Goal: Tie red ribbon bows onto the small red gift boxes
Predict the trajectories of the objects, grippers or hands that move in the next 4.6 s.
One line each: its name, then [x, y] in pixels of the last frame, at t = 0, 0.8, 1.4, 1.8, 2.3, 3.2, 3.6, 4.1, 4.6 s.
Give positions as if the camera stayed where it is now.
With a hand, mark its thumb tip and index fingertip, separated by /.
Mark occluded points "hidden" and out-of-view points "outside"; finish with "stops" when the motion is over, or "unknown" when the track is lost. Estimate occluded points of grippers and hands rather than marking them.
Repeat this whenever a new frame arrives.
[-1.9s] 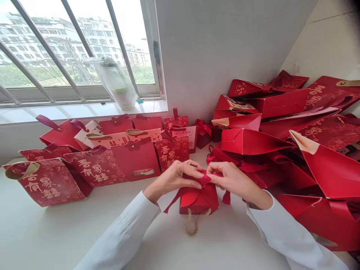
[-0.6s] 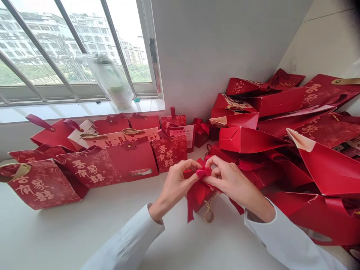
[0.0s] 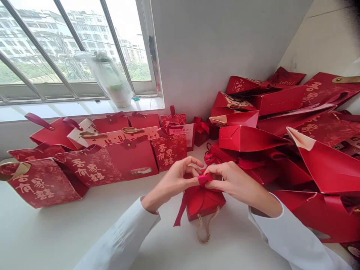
left hand: [209, 177]/[205, 171] [205, 179]/[201, 167] [196, 168]/[198, 168] [203, 184]/[201, 169] [201, 186]/[200, 167] [195, 189]/[193, 170] [186, 192]/[187, 178] [208, 188]/[205, 188] [207, 186]/[201, 190]
right hand: [205, 183]/[210, 190] [204, 182]/[206, 190] [206, 182]/[208, 188] [206, 184]/[207, 188] [206, 187]/[201, 183] [206, 182]/[201, 171] [215, 177]/[209, 168] [211, 178]/[206, 168] [213, 178]/[206, 166]

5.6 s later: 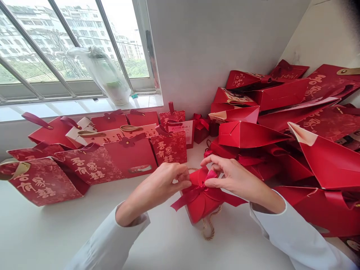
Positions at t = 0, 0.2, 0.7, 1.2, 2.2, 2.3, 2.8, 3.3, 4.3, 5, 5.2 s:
small red gift box with gold rope handles: [203, 198] [202, 198] [187, 199] [144, 212] [162, 221] [164, 223] [170, 220] [174, 221] [176, 230] [170, 233] [170, 231]
left hand: [193, 179]/[182, 187] [193, 172]/[181, 180] [185, 170]/[176, 175] [141, 182]/[132, 188] [162, 207]/[161, 196] [166, 212]/[165, 196] [175, 201]/[169, 198] [182, 203]/[177, 206] [179, 212]/[175, 218] [171, 179]/[178, 182] [173, 194]/[177, 180]
right hand: [206, 181]/[201, 169] [207, 181]/[200, 170] [195, 181]/[188, 170] [152, 191]/[148, 181] [178, 203]/[173, 199] [177, 207]/[175, 200] [182, 198]/[175, 192] [185, 196]/[177, 185] [187, 201]/[178, 192] [167, 202]/[170, 206] [167, 199]/[169, 206]

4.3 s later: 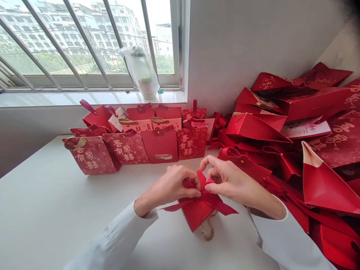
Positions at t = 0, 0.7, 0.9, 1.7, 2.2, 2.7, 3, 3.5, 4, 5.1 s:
small red gift box with gold rope handles: [199, 206] [196, 205] [195, 204] [190, 202] [194, 196] [187, 194] [187, 193] [188, 193] [187, 191] [191, 189]
left hand: [201, 194]/[197, 198] [201, 164]/[204, 168] [201, 176]/[203, 166] [185, 168]/[185, 168] [184, 189]/[171, 196] [174, 181]/[165, 184] [179, 182]/[173, 188] [176, 189]/[176, 198] [172, 191]/[160, 206] [187, 180]/[186, 185]
right hand: [210, 186]/[203, 177] [193, 183]/[194, 187] [192, 181]/[193, 188] [190, 176]/[189, 179] [191, 170]/[193, 176] unknown

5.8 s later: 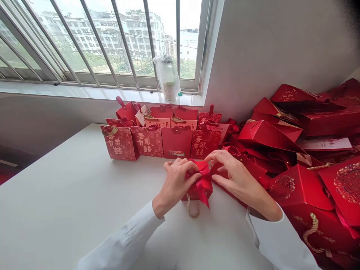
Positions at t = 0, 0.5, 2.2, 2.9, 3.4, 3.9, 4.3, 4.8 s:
small red gift box with gold rope handles: [199, 183] [196, 185] [114, 201] [145, 191] [146, 192] [144, 190] [146, 188] [142, 188]
right hand: [216, 174]/[206, 164] [204, 169]/[210, 178] [60, 144]/[63, 148] [158, 178]/[163, 176] [156, 177]/[162, 185] [160, 175]/[163, 182] [162, 177]/[163, 183] [151, 159]/[157, 168]

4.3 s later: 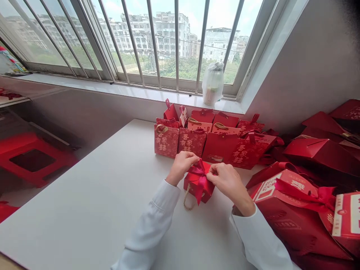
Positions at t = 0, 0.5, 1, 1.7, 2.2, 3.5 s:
left hand: [200, 159]/[199, 165] [204, 161]/[205, 161] [204, 162]/[205, 165] [207, 155]/[201, 166] [205, 163]/[206, 158] [207, 162]/[207, 158]
right hand: [212, 176]/[215, 182] [204, 158]/[206, 167] [204, 158]/[203, 164] [216, 173]/[220, 181] [215, 173]/[217, 178] [220, 165]/[218, 161]

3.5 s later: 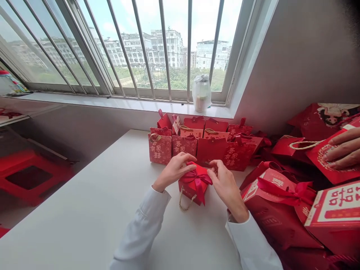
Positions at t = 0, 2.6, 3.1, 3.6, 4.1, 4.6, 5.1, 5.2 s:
small red gift box with gold rope handles: [195, 184] outside hidden hidden hidden hidden hidden hidden
pinkish-red gift box with gold characters and bow: hidden hidden hidden outside outside [193, 193] [203, 200] [204, 200]

